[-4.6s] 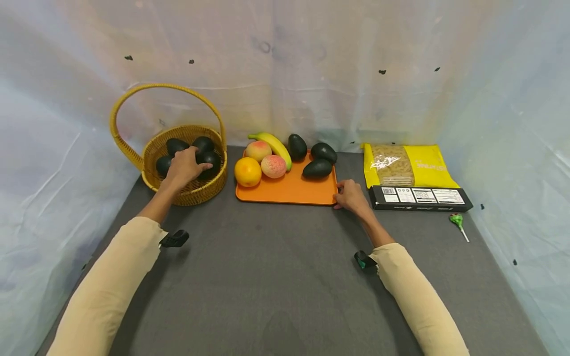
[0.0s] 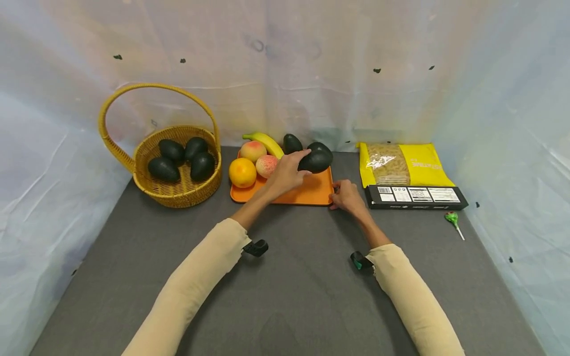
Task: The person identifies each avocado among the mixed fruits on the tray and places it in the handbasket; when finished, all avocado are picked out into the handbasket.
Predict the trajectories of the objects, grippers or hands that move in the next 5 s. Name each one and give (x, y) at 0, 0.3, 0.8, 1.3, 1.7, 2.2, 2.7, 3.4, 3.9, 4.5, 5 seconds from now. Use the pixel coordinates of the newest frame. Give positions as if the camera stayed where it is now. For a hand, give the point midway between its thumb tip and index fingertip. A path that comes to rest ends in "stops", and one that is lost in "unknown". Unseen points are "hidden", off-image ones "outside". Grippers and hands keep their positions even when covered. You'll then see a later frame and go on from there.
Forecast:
dark green avocado: (314, 161) (303, 156) (283, 150) (263, 148) (242, 144) (216, 144) (190, 152) (179, 165) (179, 172) stops
left hand: (308, 161) (296, 156) (274, 153) (254, 149) (234, 147) (207, 149) (178, 155) (173, 171) (167, 172) (172, 167) (189, 149)

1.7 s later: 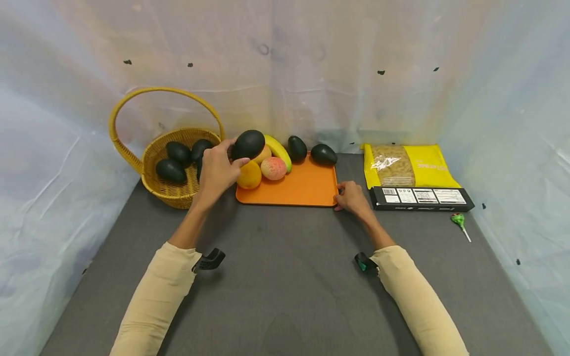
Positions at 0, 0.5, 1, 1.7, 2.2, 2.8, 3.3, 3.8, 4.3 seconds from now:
dark green avocado: (248, 145) (222, 146) (197, 154) (186, 167) (186, 174) stops
left hand: (239, 149) (213, 150) (185, 157) (180, 172) (174, 173) (179, 169) (196, 151) (205, 148) (242, 141)

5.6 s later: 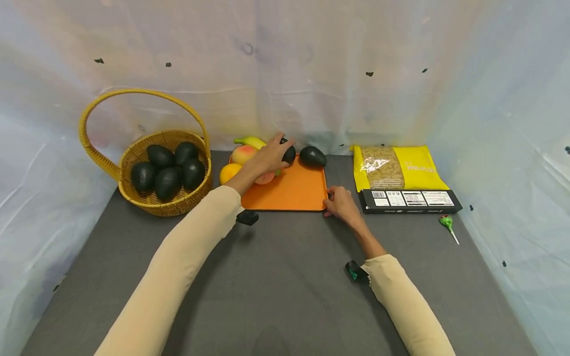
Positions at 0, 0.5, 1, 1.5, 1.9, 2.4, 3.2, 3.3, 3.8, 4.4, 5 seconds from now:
dark green avocado: (287, 152) (288, 155) (297, 148) (287, 141) (252, 137) (205, 155) (159, 179) (150, 182) (152, 192) stops
left hand: (289, 153) (284, 150) (289, 146) (275, 140) (240, 135) (190, 152) (138, 171) (133, 174) (141, 182) (134, 191) (146, 181)

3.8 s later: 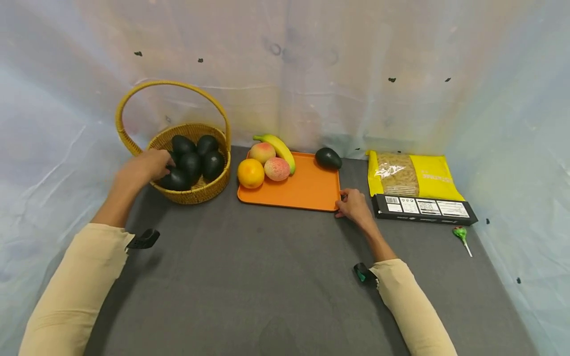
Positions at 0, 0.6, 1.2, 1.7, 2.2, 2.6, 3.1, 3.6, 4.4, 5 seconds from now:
left hand: (165, 169) (158, 177) (169, 168) (196, 160) (229, 167) (261, 174) (297, 168) (319, 156) (328, 157) (324, 156)

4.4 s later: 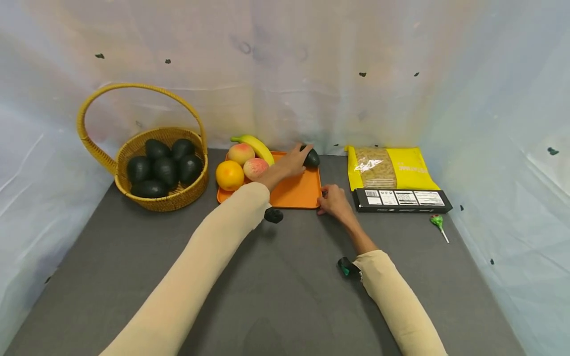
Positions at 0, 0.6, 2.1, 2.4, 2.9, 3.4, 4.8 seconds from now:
dark green avocado: (310, 157) (309, 156) (297, 142) (284, 141) (253, 144) (217, 146) (178, 179)
left hand: (307, 155) (304, 154) (287, 142) (277, 141) (246, 148) (211, 149) (170, 180)

